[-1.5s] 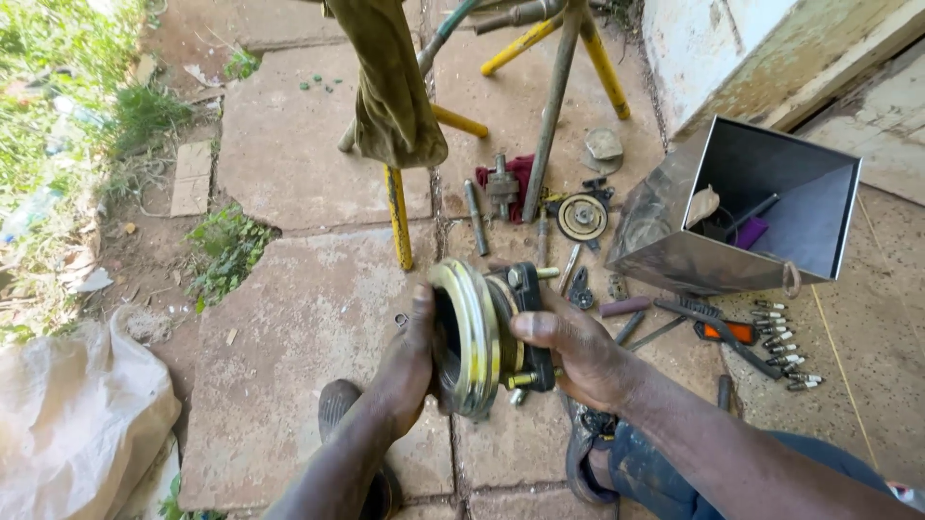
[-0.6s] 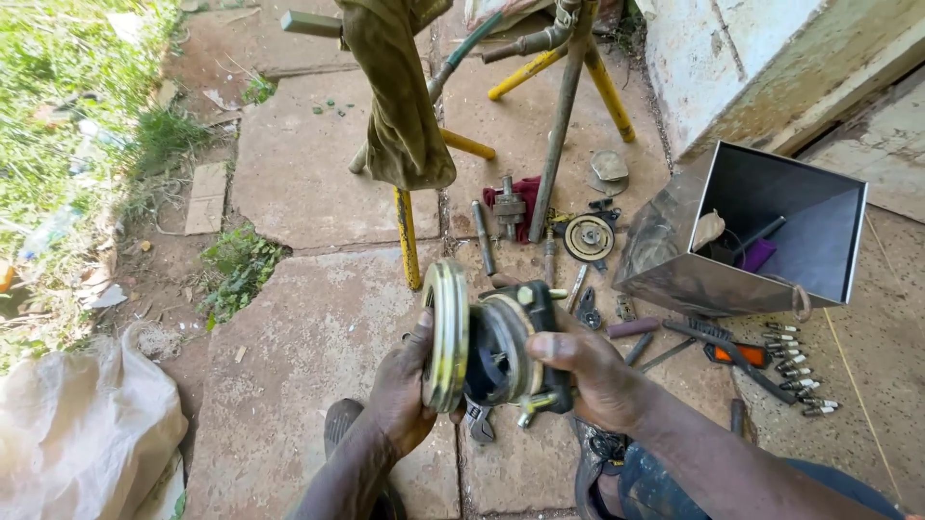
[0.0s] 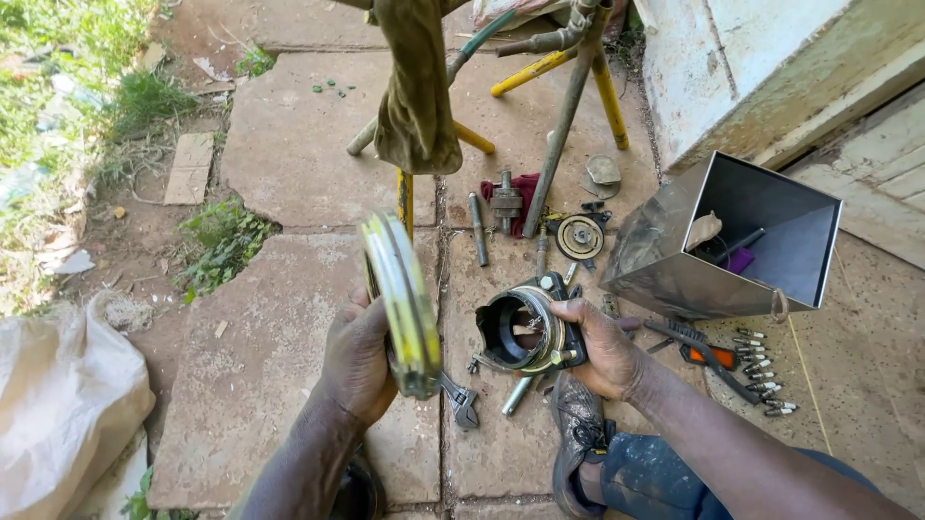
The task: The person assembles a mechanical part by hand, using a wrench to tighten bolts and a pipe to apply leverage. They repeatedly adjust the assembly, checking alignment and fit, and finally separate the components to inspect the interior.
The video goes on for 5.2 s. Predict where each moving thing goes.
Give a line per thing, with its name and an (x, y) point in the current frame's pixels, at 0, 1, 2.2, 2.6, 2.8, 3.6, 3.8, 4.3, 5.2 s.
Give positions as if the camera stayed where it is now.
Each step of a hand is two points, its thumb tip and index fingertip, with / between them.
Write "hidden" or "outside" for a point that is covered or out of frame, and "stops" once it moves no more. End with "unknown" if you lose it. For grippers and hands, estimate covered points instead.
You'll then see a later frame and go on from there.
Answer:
silver metal flange ring: (402, 303) (438, 338) hidden hidden hidden (410, 291) (422, 296) hidden hidden
black cylindrical housing with square flange: (528, 329) (504, 288) (439, 285) (419, 277) (422, 277) (478, 332) (481, 342) (465, 334) (466, 314)
bunch of long metal bolts: (548, 283) (530, 238) (510, 249) (497, 285) (497, 285) (514, 275) (508, 287) (498, 309) (557, 284)
left hand: (400, 288)/(403, 289) (462, 322)/(466, 286) (461, 299)/(421, 296) (430, 284)/(407, 291) (437, 284)/(409, 292) (469, 364)/(452, 308) (468, 377)/(459, 316) (483, 368)/(446, 329) (483, 333)/(443, 311)
right hand: (557, 306)/(524, 303) (552, 242)/(512, 236) (523, 254)/(521, 243) (476, 314)/(479, 283) (478, 298)/(483, 285) (474, 268)/(465, 261) (474, 287)/(475, 302) (455, 327)/(488, 322) (544, 245)/(529, 273)

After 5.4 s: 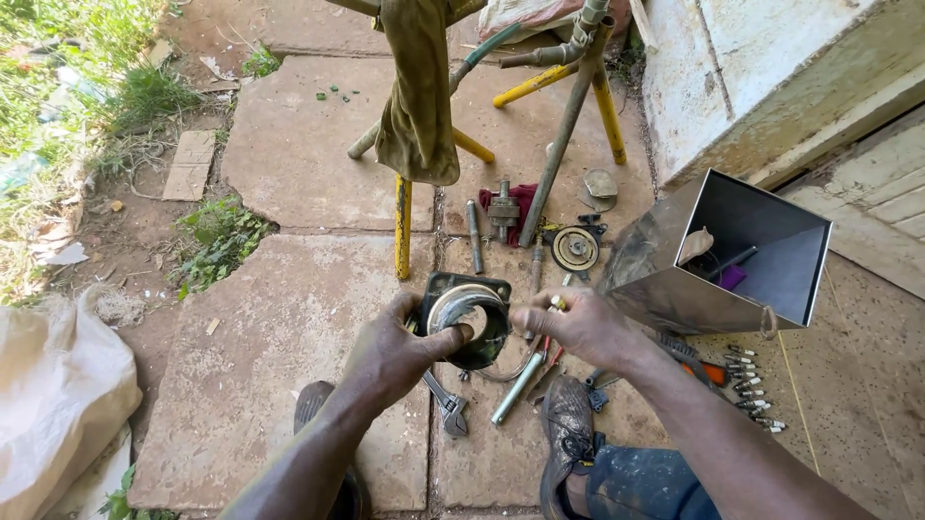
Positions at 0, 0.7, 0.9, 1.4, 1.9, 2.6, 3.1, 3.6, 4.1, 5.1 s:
silver metal flange ring: hidden hidden hidden hidden hidden (423, 356) (431, 342) (470, 310) (475, 333) (475, 333)
black cylindrical housing with square flange: (465, 321) (514, 287) (523, 286) (510, 275) (492, 282) (518, 246) (533, 259) (588, 250) (558, 259) (374, 299)
bunch of long metal bolts: (556, 303) (556, 303) (556, 313) (556, 338) (541, 345) (560, 318) (602, 274) (660, 269) (619, 270) (553, 285)
left hand: (477, 335)/(444, 319) (429, 299)/(437, 316) (418, 308)/(423, 319) (423, 326)/(423, 322) (449, 320)/(445, 322) (425, 325)/(436, 322) (442, 353)/(437, 345) (470, 335)/(478, 334) (452, 248)/(462, 264) (361, 274)/(347, 269)
right hand: (516, 310)/(532, 325) (527, 308)/(536, 329) (535, 291)/(545, 325) (534, 288)/(541, 312) (515, 296)/(522, 320) (540, 269)/(544, 296) (566, 272)/(572, 300) (621, 269)/(625, 292) (583, 269)/(591, 298) (540, 241)/(525, 254)

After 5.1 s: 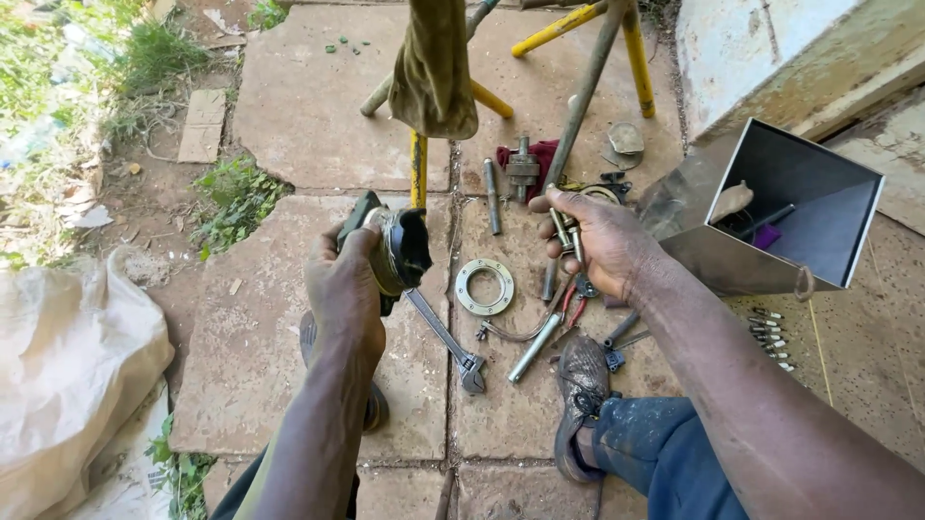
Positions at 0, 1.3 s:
bunch of long metal bolts: (567, 235) (587, 245)
right hand: (553, 190)/(537, 205) (639, 162)/(570, 196)

